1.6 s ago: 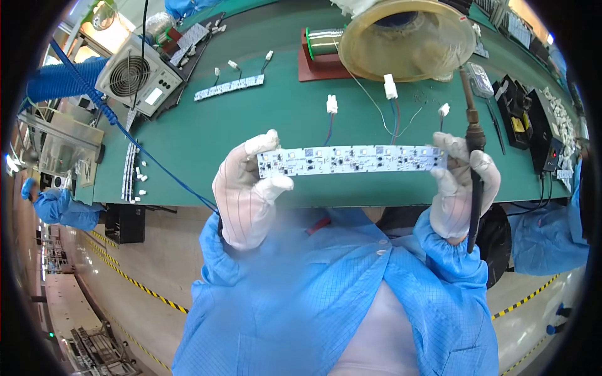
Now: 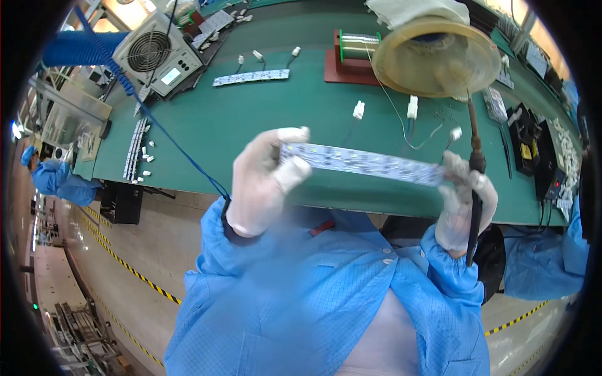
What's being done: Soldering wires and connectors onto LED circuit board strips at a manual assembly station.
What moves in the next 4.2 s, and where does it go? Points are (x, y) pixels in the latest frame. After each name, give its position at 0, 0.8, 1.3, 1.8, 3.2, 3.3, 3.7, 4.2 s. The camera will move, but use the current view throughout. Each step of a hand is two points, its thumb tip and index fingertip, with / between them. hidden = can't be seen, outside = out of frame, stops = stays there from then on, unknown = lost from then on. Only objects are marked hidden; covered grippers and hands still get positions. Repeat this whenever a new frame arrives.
soldering iron: (477, 162) (463, 171) (453, 172) (452, 166) (467, 170) stops
LED circuit strip with connectors: (363, 163) (251, 90) stops
LED circuit strip with connectors: hidden hidden hidden (159, 155) (237, 139) (250, 150) (300, 169) (301, 171)
left hand: (304, 162)/(293, 133) (146, 118)/(140, 112) unknown
right hand: (447, 190)/(474, 176) (446, 184)/(456, 180) (445, 185)/(450, 177) (439, 185)/(444, 180) (444, 182)/(454, 181) stops

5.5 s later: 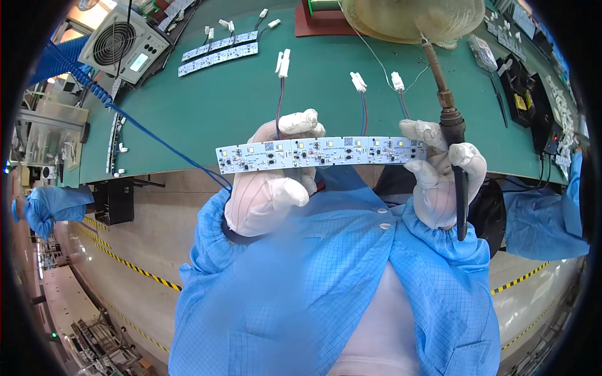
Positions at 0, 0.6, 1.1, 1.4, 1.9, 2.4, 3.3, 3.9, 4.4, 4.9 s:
soldering iron: (452, 125) (456, 112) (454, 108) (444, 115) (449, 114) (470, 134) (493, 115) (486, 108) (480, 113) (487, 108)
LED circuit strip with connectors: (322, 152) (338, 134) (344, 132) (331, 138) (337, 139) (345, 138) (254, 134) (258, 119) (243, 121) (322, 105)
left hand: (285, 160)/(298, 116) (277, 156)/(251, 111) (290, 155)/(262, 111) (271, 155)/(253, 116) (259, 167)/(246, 118) (271, 152)/(258, 116) (203, 146)/(200, 129) (210, 137)/(204, 121) (193, 145)/(188, 127) (234, 128)/(220, 98)
right hand: (404, 167)/(450, 155) (421, 152)/(465, 127) (426, 145)/(466, 122) (411, 150)/(443, 133) (413, 151)/(441, 132) (432, 156)/(449, 156) (481, 131)/(484, 123) (476, 124)/(479, 119) (467, 128)/(473, 123) (430, 142)/(477, 127)

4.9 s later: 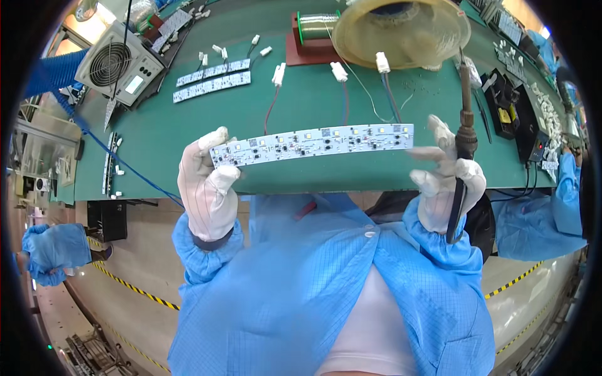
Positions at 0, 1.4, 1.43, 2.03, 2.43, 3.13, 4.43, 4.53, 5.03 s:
soldering iron: (466, 141) (447, 139) (447, 138) (427, 142) (435, 130) (429, 131) (442, 155) (444, 150) (439, 144)
LED circuit strip with connectors: (312, 142) (335, 166) (334, 165) (312, 159) (213, 94) stops
LED circuit strip with connectors: hidden hidden hidden hidden hidden (113, 147) (308, 174) (311, 173) (313, 167)
left hand: (232, 166)/(217, 134) (284, 211)/(252, 162) (282, 210)/(251, 162) (231, 157)/(234, 144) (168, 102)/(164, 95) (117, 162)/(112, 166) (304, 161)/(317, 122) (298, 180)/(319, 125) (294, 164)/(298, 117)
right hand: (412, 174)/(455, 161) (417, 171)/(456, 148) (416, 172)/(455, 148) (396, 179)/(426, 159) (417, 154)/(431, 142) (423, 152)/(427, 134) (393, 197)/(443, 182) (401, 190)/(448, 173) (399, 183)/(440, 160)

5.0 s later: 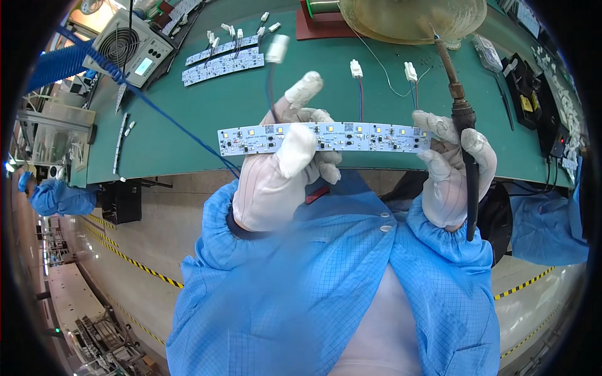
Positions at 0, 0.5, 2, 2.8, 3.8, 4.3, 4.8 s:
soldering iron: (463, 115) (473, 108) (515, 128) (515, 128) (480, 158) (469, 149) (467, 154)
LED circuit strip with connectors: (325, 136) (345, 130) (437, 144) (453, 139) (458, 131) stops
solder wire: (385, 72) (385, 72) (385, 72) (385, 72) (356, 84) stops
left hand: (300, 125)/(309, 82) (282, 157)/(248, 100) (361, 127)/(361, 94) (323, 90)/(325, 66) (401, 133)/(404, 121) (406, 132)/(407, 122) (406, 133)/(403, 127)
right hand: (420, 158)/(465, 132) (442, 144)/(482, 117) (505, 159)/(516, 135) (504, 144)/(509, 131) (508, 153)/(489, 155) (513, 156)/(474, 143) (501, 168)/(471, 152)

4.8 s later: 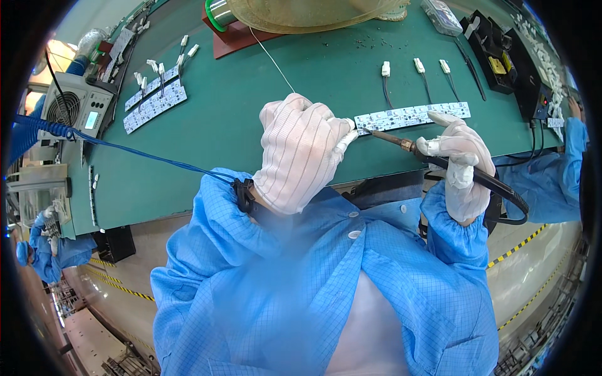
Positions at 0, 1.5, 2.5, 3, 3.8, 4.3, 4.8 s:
soldering iron: (421, 150) (525, 67) hidden hidden hidden hidden hidden
LED circuit strip with connectors: (156, 108) (169, 102) (157, 113) (160, 105) stops
clear plastic tray of circuit boards: hidden hidden hidden hidden hidden (170, 97) (154, 125)
solder wire: (292, 89) (282, 121) stops
left hand: (346, 135)/(340, 129) (151, 124)/(140, 108) (140, 128)/(123, 119) outside unknown
right hand: (468, 166)/(430, 143) (550, 76)/(533, 61) unknown

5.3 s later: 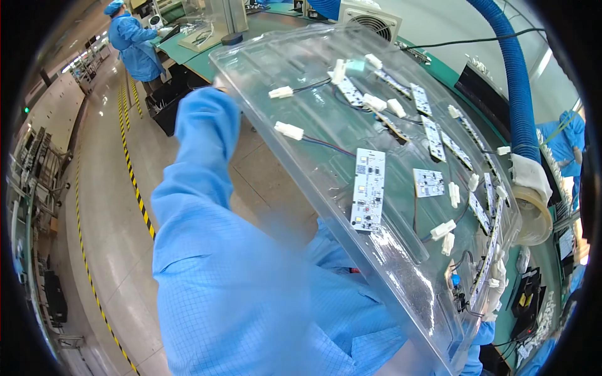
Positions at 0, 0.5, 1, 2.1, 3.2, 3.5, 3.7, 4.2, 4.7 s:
LED circuit strip with connectors: (258, 77) (228, 78) (248, 69) (507, 280) (459, 247) (459, 252) (468, 255) (470, 260) (499, 283)
clear plastic tray of circuit boards: (400, 164) (329, 124) (316, 92) (383, 125) stops
left hand: (245, 82)/(242, 81) (220, 90)/(232, 98) (253, 100)/(250, 92) (453, 284)/(478, 252) (468, 237)/(470, 239) (478, 251)/(466, 231) (448, 258)/(456, 221) (444, 251)/(459, 221) (462, 260)/(468, 253)
right hand: (496, 225)/(482, 209) (398, 142)/(389, 134) (355, 136)/(361, 126) (507, 279)/(520, 261) (461, 281)/(482, 269) (463, 286)/(484, 272) (473, 289)/(492, 276) (476, 291)/(493, 278) (502, 316)/(513, 309)

